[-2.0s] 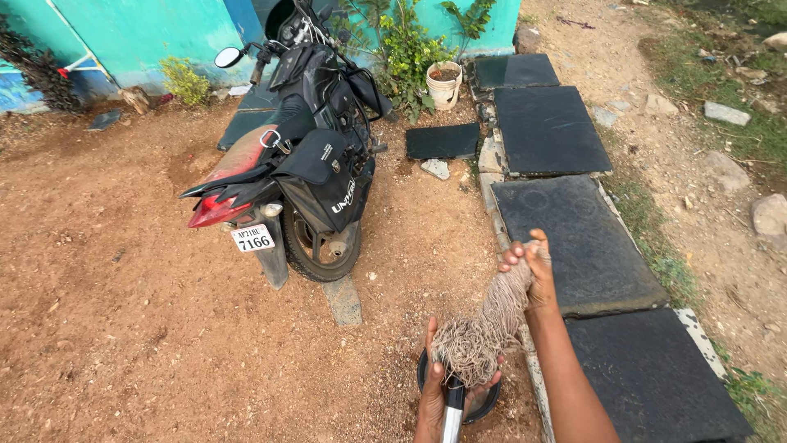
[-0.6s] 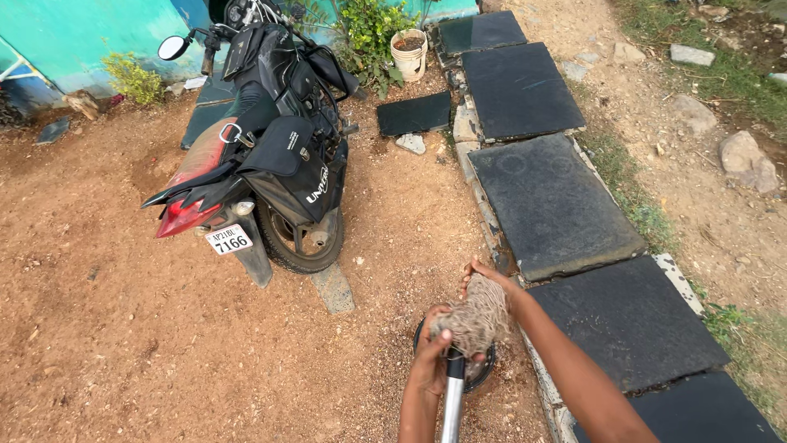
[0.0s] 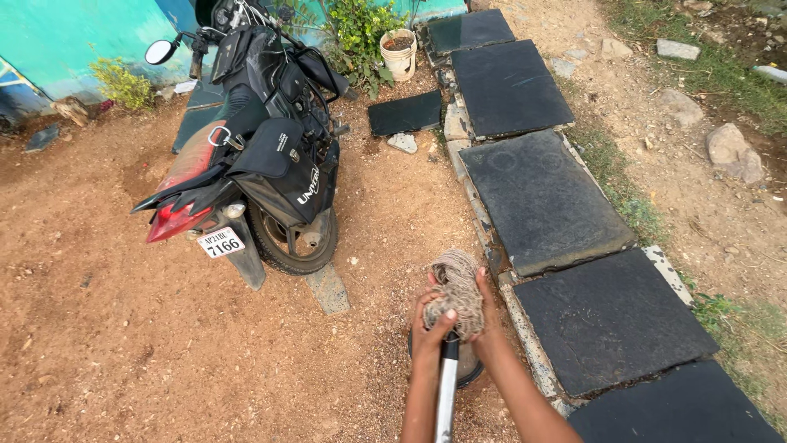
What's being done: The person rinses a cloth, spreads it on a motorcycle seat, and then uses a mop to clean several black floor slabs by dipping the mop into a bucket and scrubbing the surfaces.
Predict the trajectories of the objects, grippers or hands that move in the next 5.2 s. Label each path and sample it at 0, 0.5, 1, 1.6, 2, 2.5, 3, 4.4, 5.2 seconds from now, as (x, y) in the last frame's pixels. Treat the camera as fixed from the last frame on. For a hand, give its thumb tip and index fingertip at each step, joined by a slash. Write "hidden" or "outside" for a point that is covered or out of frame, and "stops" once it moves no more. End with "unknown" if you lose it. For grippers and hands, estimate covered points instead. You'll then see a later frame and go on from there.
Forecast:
string mop with silver and red handle: (457, 314) (503, 324) (498, 322) (470, 313) (453, 307) (476, 317) (461, 325) (450, 335) (490, 333)
left hand: (449, 309)/(439, 291) (529, 338)/(510, 302) (522, 329)/(497, 306) (478, 314)/(464, 295) (415, 306)/(450, 304) (434, 316)/(470, 310) (446, 327)/(463, 314) (402, 331)/(460, 326) (441, 338)/(504, 328)
right hand: (486, 266)/(451, 272) (473, 288)/(460, 252) (463, 317)/(432, 272) (450, 277)/(455, 253) (490, 266)/(473, 262) (487, 226)/(494, 206) (480, 259)/(475, 264) (504, 337)/(490, 275) (574, 267)/(570, 248)

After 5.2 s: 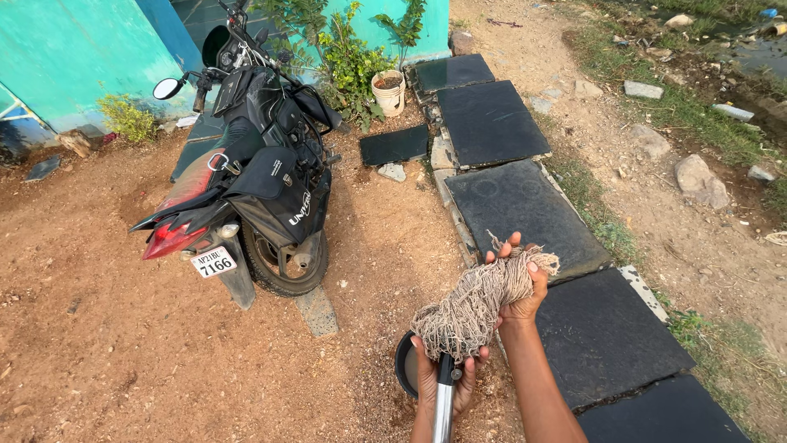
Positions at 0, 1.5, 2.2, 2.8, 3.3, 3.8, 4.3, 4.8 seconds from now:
string mop with silver and red handle: (460, 324) (407, 310) (447, 345) (446, 325) (402, 285) (416, 294) (402, 290) (398, 294)
left hand: (414, 328)/(473, 320) (397, 326)/(395, 287) (443, 359)/(440, 315) (442, 348)/(439, 310) (361, 282)/(395, 294) (384, 300)/(427, 301) (373, 292)/(407, 289) (364, 296)/(400, 291)
right hand: (532, 261)/(528, 246) (403, 224)/(421, 247) (391, 295)/(409, 301) (421, 252)/(428, 267) (453, 276)/(468, 242) (475, 236)/(488, 227) (457, 251)/(451, 242) (463, 277)/(467, 246)

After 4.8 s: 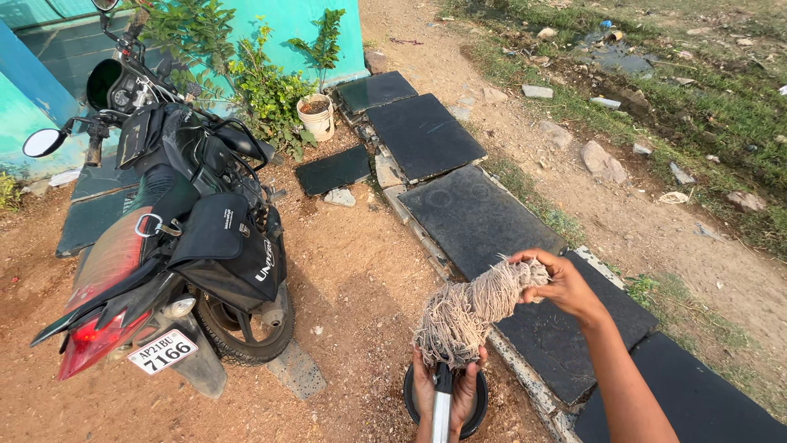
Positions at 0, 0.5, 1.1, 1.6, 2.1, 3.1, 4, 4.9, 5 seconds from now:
string mop with silver and red handle: (453, 332) (475, 332) (462, 327) (483, 323) (502, 330) (496, 352) (425, 317) (332, 196) (332, 194)
left hand: (418, 346)/(455, 329) (433, 354)/(493, 354) (438, 340)/(437, 329) (508, 348)/(476, 302) (544, 372)/(527, 324) (507, 361)/(502, 346) (433, 325)/(411, 296) (342, 180)/(329, 167) (341, 176)/(330, 164)
right hand: (519, 296)/(510, 262) (525, 279)/(537, 265) (518, 274)/(518, 281) (495, 230)/(501, 260) (442, 268)/(464, 278) (431, 317)/(440, 323) (437, 264)/(432, 271) (358, 184)/(346, 202) (345, 181)/(333, 198)

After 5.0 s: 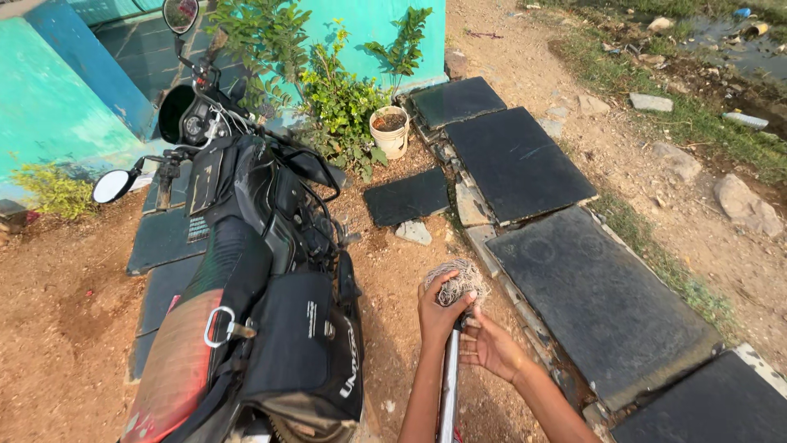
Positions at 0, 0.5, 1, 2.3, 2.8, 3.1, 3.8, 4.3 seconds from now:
string mop with silver and red handle: (456, 322) (440, 235) (441, 200) (443, 110) (420, 130) (386, 138) (347, 132) (352, 107)
left hand: (471, 298)/(454, 277) (447, 207)/(439, 194) (451, 186)/(431, 164) (421, 114)/(432, 118) (404, 98)/(391, 99) (352, 103)/(340, 109) (202, 129)/(227, 127) (345, 78)/(344, 78)
right hand: (477, 306)/(453, 321) (442, 237)/(434, 243) (451, 192)/(438, 203) (472, 88)/(461, 88) (452, 131)/(449, 123) (435, 149)/(428, 143) (420, 137)/(406, 137) (435, 125)/(430, 129)

